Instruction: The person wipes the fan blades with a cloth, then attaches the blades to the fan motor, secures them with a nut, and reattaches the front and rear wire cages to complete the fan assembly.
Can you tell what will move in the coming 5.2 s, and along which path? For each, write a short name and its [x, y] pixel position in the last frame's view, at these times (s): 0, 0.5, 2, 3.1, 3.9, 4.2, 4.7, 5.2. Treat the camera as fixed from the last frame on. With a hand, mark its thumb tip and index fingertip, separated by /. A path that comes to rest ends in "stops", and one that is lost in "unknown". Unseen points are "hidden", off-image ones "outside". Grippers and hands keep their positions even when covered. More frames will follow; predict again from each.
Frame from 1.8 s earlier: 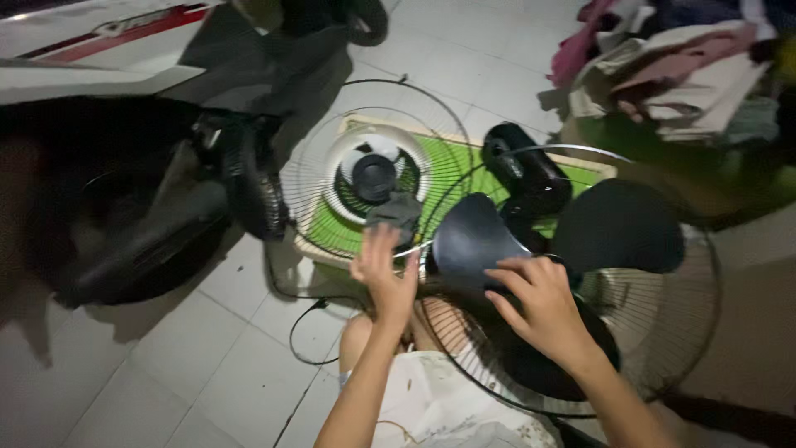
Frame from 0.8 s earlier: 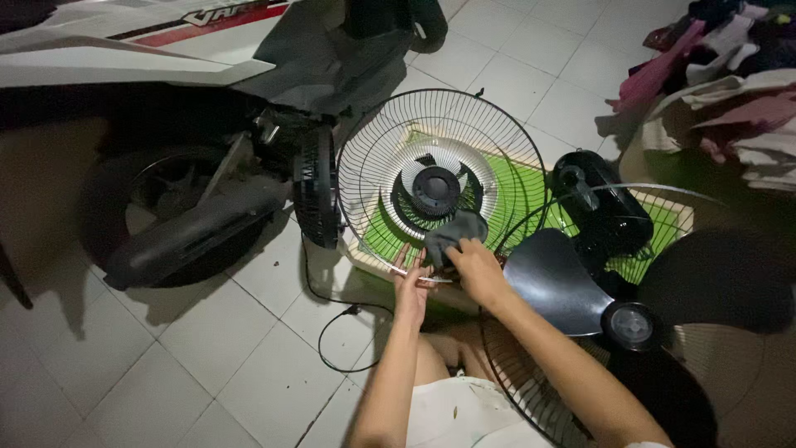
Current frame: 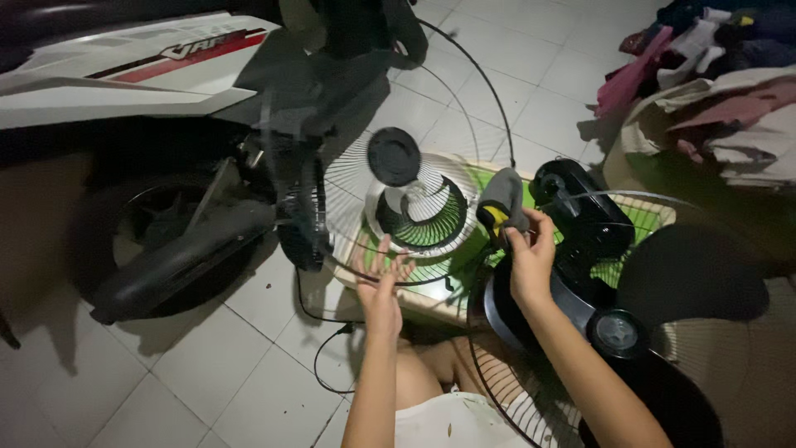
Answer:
black wire front fan grille with SEKAI badge: [393, 156] [297, 155] [555, 188] [691, 380] [625, 335] [602, 331] [614, 355] [622, 329]
grey and yellow cloth: [501, 204] [450, 224] [454, 255] stops
left hand: [394, 267]/[367, 236] [344, 297]/[303, 262] [439, 327]/[433, 281] [563, 429]/[546, 343] [457, 313]/[432, 280] [440, 277]/[424, 254] [468, 276]/[452, 246] [449, 279]/[435, 268]
right hand: [510, 231]/[523, 212] [469, 248]/[469, 227] outside/[730, 127] outside outside outside/[794, 427] outside outside

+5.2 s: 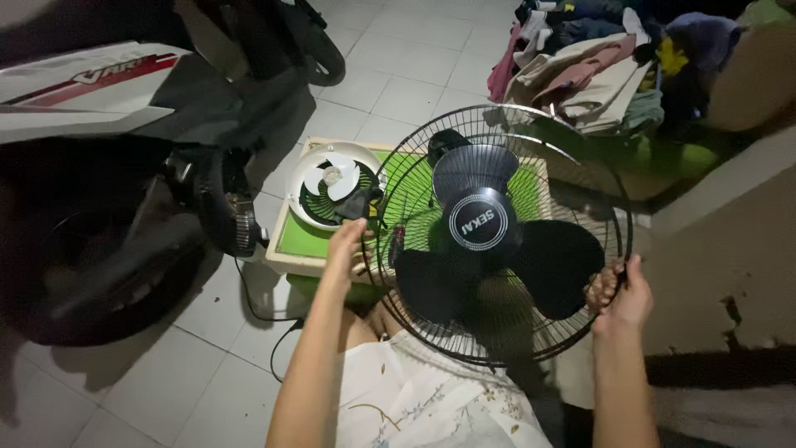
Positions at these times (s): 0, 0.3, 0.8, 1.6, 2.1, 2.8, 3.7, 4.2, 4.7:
black wire front fan grille with SEKAI badge: [488, 228] [477, 232] [481, 229] [489, 232] [495, 242] [451, 240] [363, 302] [371, 317] [371, 317]
left hand: [366, 223]/[360, 224] [386, 232]/[362, 213] [358, 195]/[358, 222] [371, 189]/[368, 208] [407, 209]/[385, 198] [349, 201]/[354, 215] [296, 228]/[281, 252] [472, 227]/[455, 226] [471, 234]/[457, 232]
right hand: [636, 259]/[618, 275] [618, 265]/[596, 278] [624, 255]/[617, 278] [615, 233]/[639, 212] [608, 253]/[634, 240] [562, 236]/[591, 208] [470, 265]/[472, 260] [459, 274]/[468, 270] [483, 247]/[492, 232]

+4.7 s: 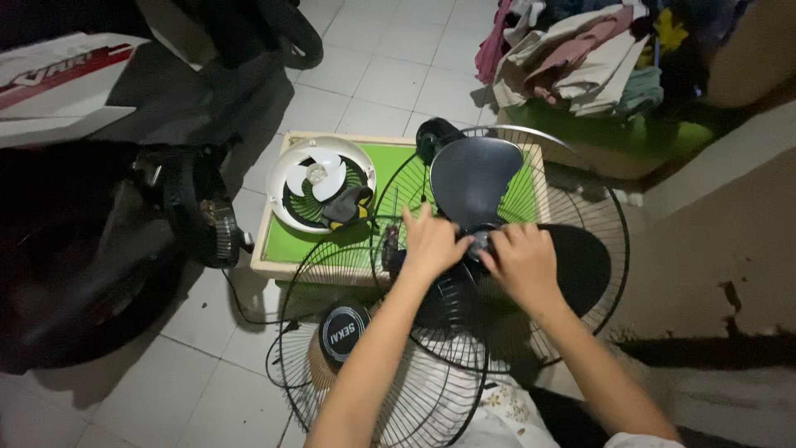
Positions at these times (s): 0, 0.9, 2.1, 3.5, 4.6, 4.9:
black wire front fan grille with SEKAI badge: [367, 340] [367, 340] [428, 266] [502, 251] [492, 254] [499, 255]
black three-blade fan with rear cage: [485, 243] [482, 240] [495, 245] [495, 245] [496, 249] [501, 248]
left hand: [468, 239]/[453, 236] [462, 232]/[452, 238] [311, 255]/[306, 257] [382, 228]/[375, 221] [380, 233]/[365, 221] [388, 236]/[372, 222]
right hand: [483, 256]/[492, 239] [478, 255]/[485, 237] [578, 221]/[564, 233] [649, 227]/[640, 213] [636, 239]/[629, 218] [613, 232]/[639, 213]

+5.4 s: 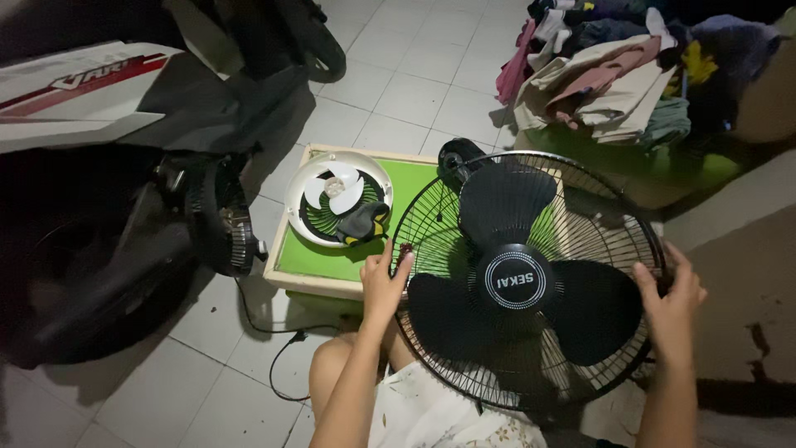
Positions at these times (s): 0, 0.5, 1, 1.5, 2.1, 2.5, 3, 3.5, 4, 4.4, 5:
black wire front fan grille with SEKAI badge: [517, 280] [518, 278] [527, 270] [539, 247] [539, 246] [516, 260] [504, 262] [509, 242] [501, 238] [504, 243] [515, 262]
black three-blade fan with rear cage: [520, 274] [519, 273] [523, 268] [530, 254] [530, 256] [517, 263] [513, 263] [518, 241] [510, 231] [511, 233] [520, 247]
left hand: [412, 259]/[388, 241] [404, 264]/[374, 248] [415, 283]/[410, 272] [400, 252]/[416, 248] [402, 249]/[428, 247] [401, 269]/[404, 262] [396, 269]/[392, 267] [410, 278]/[416, 280] [413, 280]/[416, 286] [415, 278]/[413, 279] [413, 244]/[393, 235]
right hand: [635, 268]/[669, 249] [628, 273]/[653, 254] [636, 270]/[656, 255] [641, 246]/[652, 252] [636, 258]/[652, 260] [625, 279]/[637, 270] [618, 267]/[632, 255] [617, 216]/[646, 195] [597, 200]/[622, 171] [603, 216]/[631, 186] [619, 253]/[650, 216]

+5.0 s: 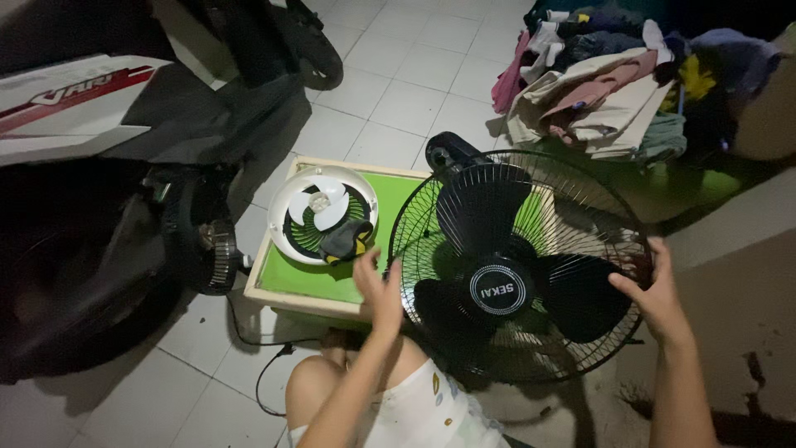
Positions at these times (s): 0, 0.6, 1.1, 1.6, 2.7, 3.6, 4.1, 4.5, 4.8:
black wire front fan grille with SEKAI badge: [504, 283] [502, 285] [508, 290] [512, 290] [498, 295] [498, 291] [501, 299] stops
left hand: [397, 265]/[377, 253] [423, 220]/[402, 200] [424, 235]/[405, 214] [432, 238]/[412, 195] [495, 190]/[481, 157] [490, 186]/[475, 162] [410, 200]/[418, 193] [407, 215]/[411, 207] [408, 217]/[413, 204]
right hand: [610, 278]/[644, 240] [606, 277]/[643, 226] [611, 265]/[643, 229] [615, 263]/[652, 230] [592, 267]/[622, 225] [577, 183]/[565, 173] [587, 194]/[578, 188] stops

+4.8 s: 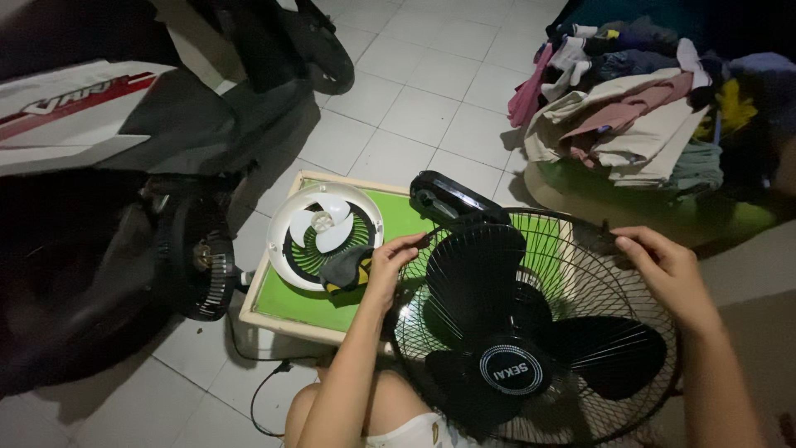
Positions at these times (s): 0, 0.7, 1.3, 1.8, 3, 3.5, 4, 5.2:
black wire front fan grille with SEKAI badge: [520, 356] [521, 362] [524, 361] [522, 360] [527, 364] [530, 365] stops
black three-blade fan with rear cage: [521, 326] [526, 330] [529, 330] [529, 329] [531, 331] [536, 333] stops
left hand: [416, 250]/[422, 236] [448, 248]/[420, 244] [437, 248]/[416, 247] [435, 245]/[414, 243] [441, 248]/[417, 248] [569, 225]/[567, 209] [587, 233]/[567, 230] [593, 237]/[571, 236]
right hand: [622, 242]/[613, 234] [623, 248]/[608, 216] [610, 245]/[594, 216] [623, 255]/[619, 244] [619, 246]/[610, 219] [622, 250]/[611, 225] [623, 254]/[613, 227] [631, 263]/[613, 223]

